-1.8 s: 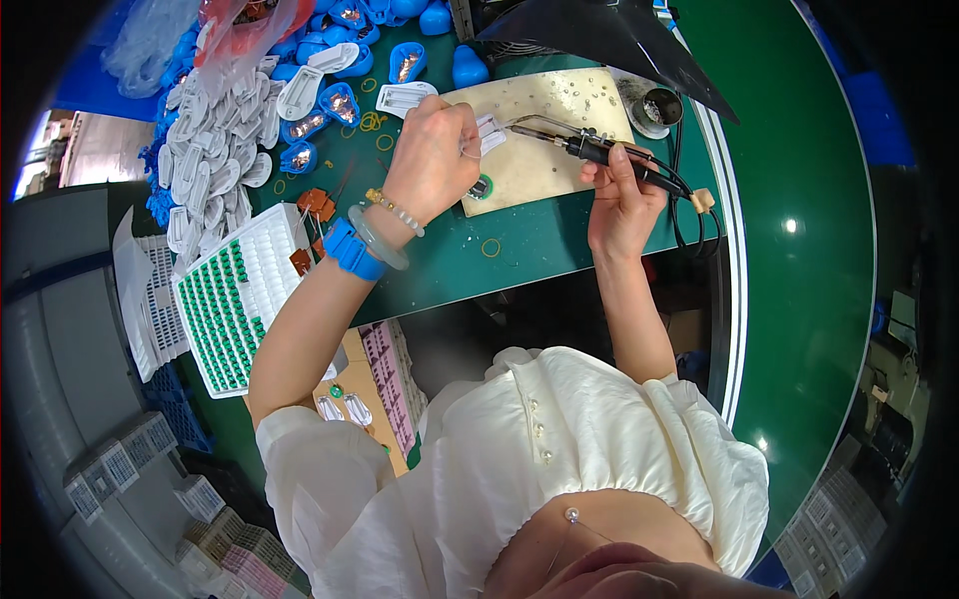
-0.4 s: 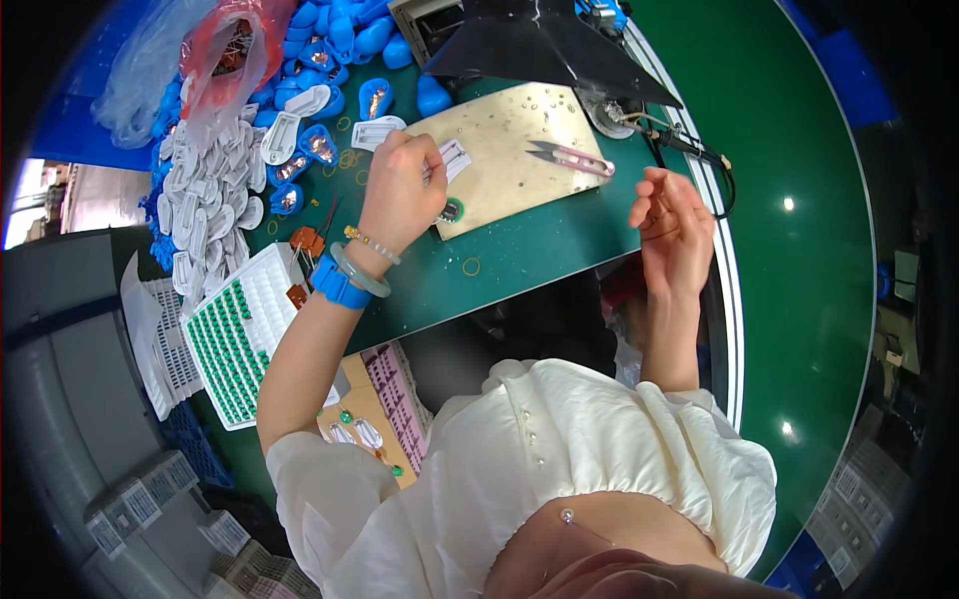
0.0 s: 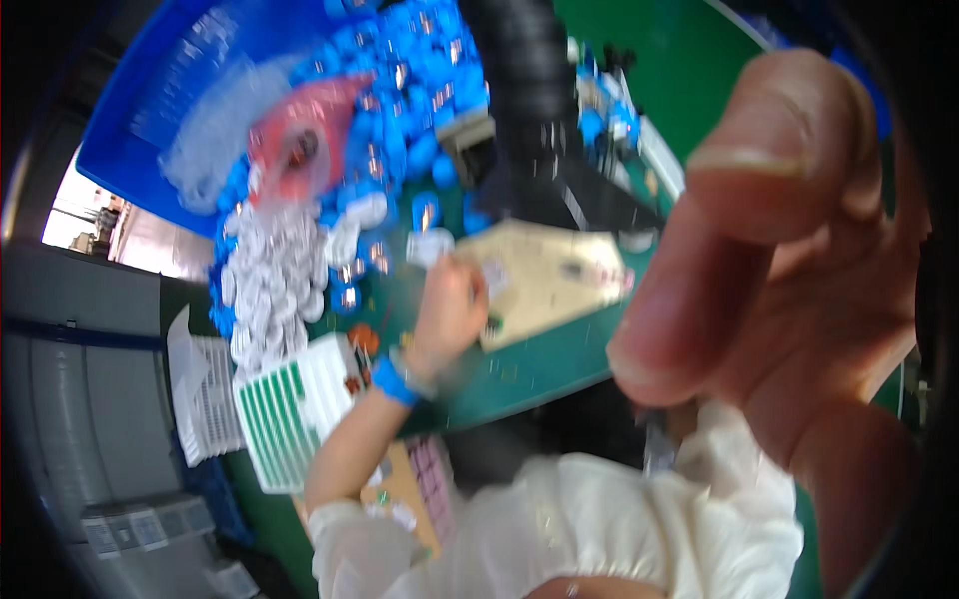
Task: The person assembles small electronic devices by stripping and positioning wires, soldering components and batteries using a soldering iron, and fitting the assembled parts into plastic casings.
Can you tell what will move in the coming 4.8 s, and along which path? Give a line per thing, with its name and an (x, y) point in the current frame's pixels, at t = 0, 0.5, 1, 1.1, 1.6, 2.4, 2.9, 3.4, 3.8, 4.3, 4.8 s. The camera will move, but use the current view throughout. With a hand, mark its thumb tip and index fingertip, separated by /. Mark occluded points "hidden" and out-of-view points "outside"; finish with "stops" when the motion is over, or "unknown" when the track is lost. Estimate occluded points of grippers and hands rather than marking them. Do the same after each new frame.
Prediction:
pink thread snips: (596, 274) (596, 274) (596, 274) (596, 274) (596, 274) (596, 274) (596, 274) (565, 252) (532, 277) (521, 279) (527, 275)
right hand: (780, 370)/(818, 207) (806, 274)/(810, 61) (799, 244)/(789, 32) (798, 243)/(784, 27) (806, 265)/(790, 32) (807, 268)/(785, 24) (599, 288)/(602, 270) (581, 267)/(574, 256) (547, 279)/(548, 274) (535, 283)/(537, 279) (539, 279)/(539, 276)

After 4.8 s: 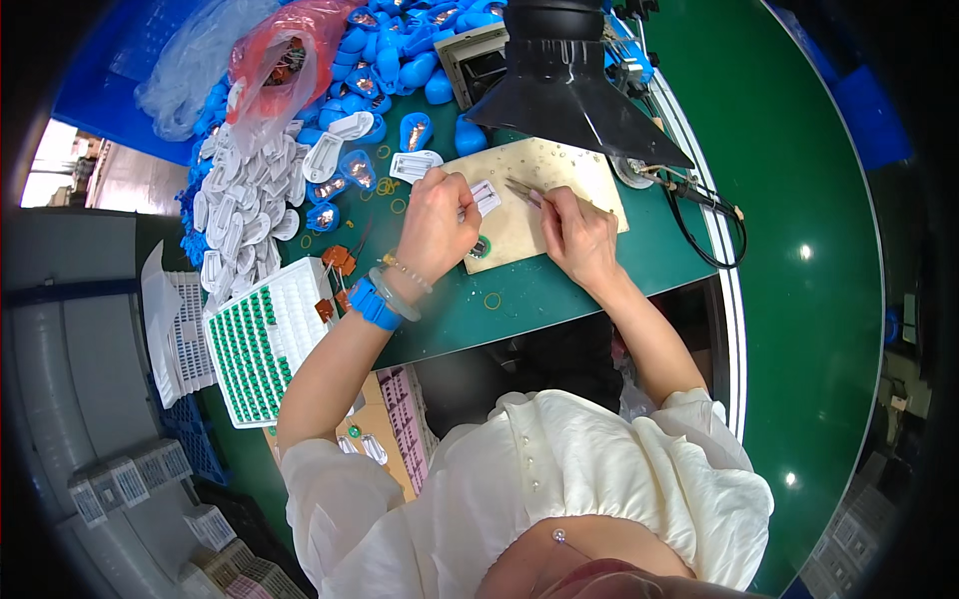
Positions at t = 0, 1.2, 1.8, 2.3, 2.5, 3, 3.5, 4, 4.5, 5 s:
white casing with wired boards: (482, 198) (335, 488) (347, 501) stops
white plastic casing: hidden hidden hidden hidden hidden hidden hidden hidden (417, 298) (475, 191)
left hand: (469, 204)/(461, 200) (338, 479)/(330, 467) (403, 462)/(404, 464) (465, 417)/(469, 416) (452, 427)/(457, 426) (323, 443)/(317, 447) (358, 420)/(351, 420) (281, 372)/(272, 361) (288, 322)/(280, 308) (281, 321)/(267, 317)
right hand: (550, 206)/(551, 202) (469, 260)/(459, 242) (433, 434)/(421, 434) (449, 408)/(436, 408) (443, 408)/(433, 409) (412, 463)/(415, 463) (406, 483)/(405, 481) (252, 229)/(244, 230) (437, 295)/(443, 287) (520, 200)/(519, 195)

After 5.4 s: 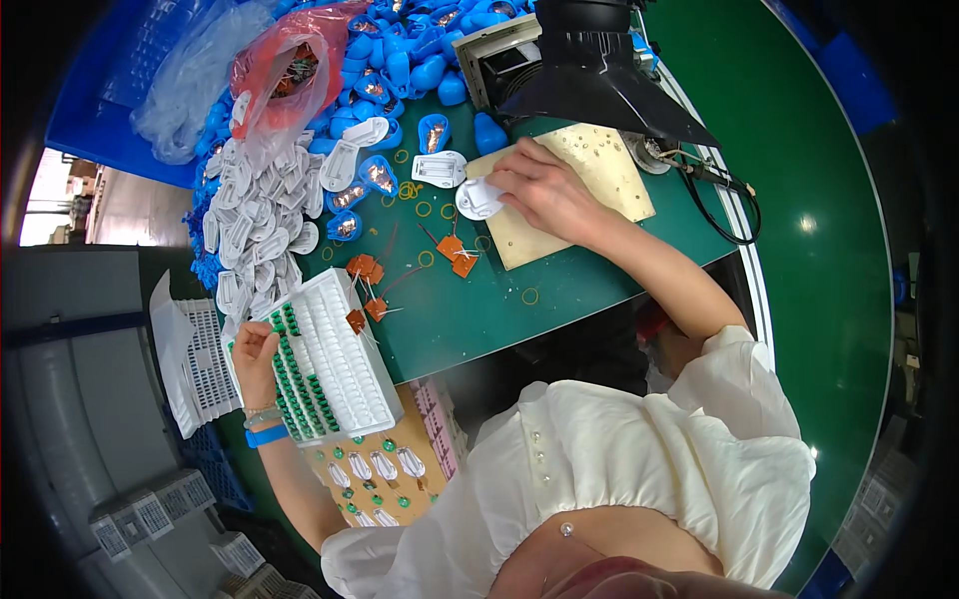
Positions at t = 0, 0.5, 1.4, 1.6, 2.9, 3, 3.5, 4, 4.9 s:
black soldering iron: (709, 174) (709, 174) (709, 174) (709, 174) (709, 174) (709, 174) (709, 174) (709, 174) (725, 192)
round green circuit board: (274, 331) (516, 230) (533, 243) (532, 242) stops
orange circuit board with wires: (465, 265) (465, 265) (465, 265) (465, 265) (482, 314) (480, 315) (486, 309) (490, 305) hidden
left hand: (281, 332)/(274, 331) (511, 220)/(499, 221) (463, 343)/(463, 338) (467, 343)/(466, 338) (489, 315)/(483, 309) (492, 311)/(488, 303) (497, 304)/(494, 295) (505, 297)/(501, 293) (513, 240)/(504, 241)
right hand: (510, 194)/(497, 177) (555, 199)/(550, 181) (549, 243)/(531, 237) (510, 262)/(490, 253) (503, 303)/(504, 299) (503, 304)/(503, 303) (510, 291)/(515, 290) (685, 222)/(677, 215) (755, 193)/(736, 176)

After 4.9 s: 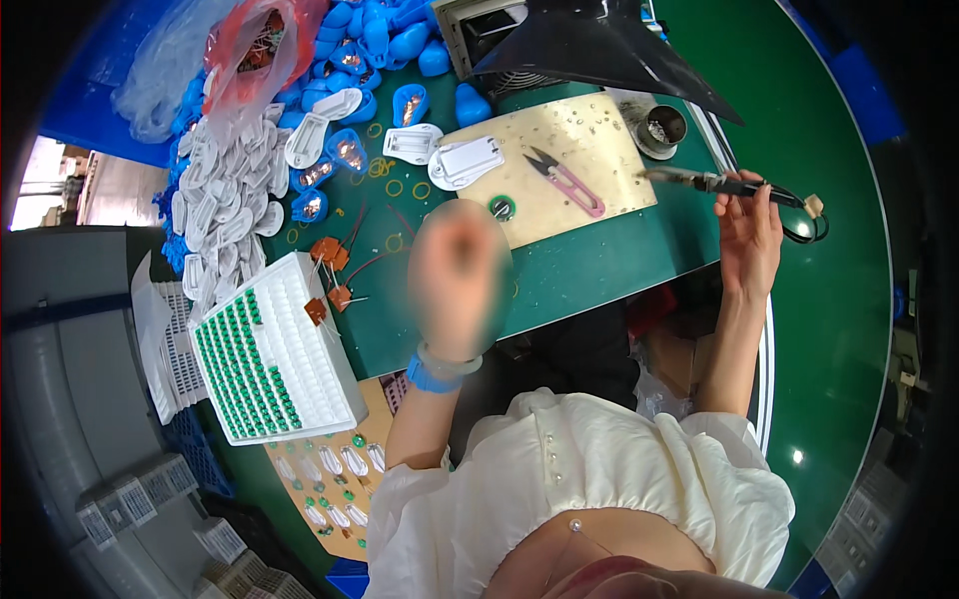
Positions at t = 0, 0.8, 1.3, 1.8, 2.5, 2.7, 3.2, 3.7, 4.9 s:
black soldering iron: (733, 186) (652, 201) (652, 221) (617, 232) (608, 233) (607, 232) (624, 226) (609, 232) (610, 233)
left hand: (491, 228)/(480, 228) (511, 236)/(506, 233) (503, 245)/(495, 244) (505, 248)/(502, 250) stops
right hand: (767, 189)/(746, 169) (662, 205)/(666, 182) (667, 224)/(672, 207) (634, 225)/(636, 216) (620, 222)/(625, 217) (623, 222)/(626, 215) (641, 220)/(641, 208) (622, 224)/(624, 217) (624, 225)/(627, 219)

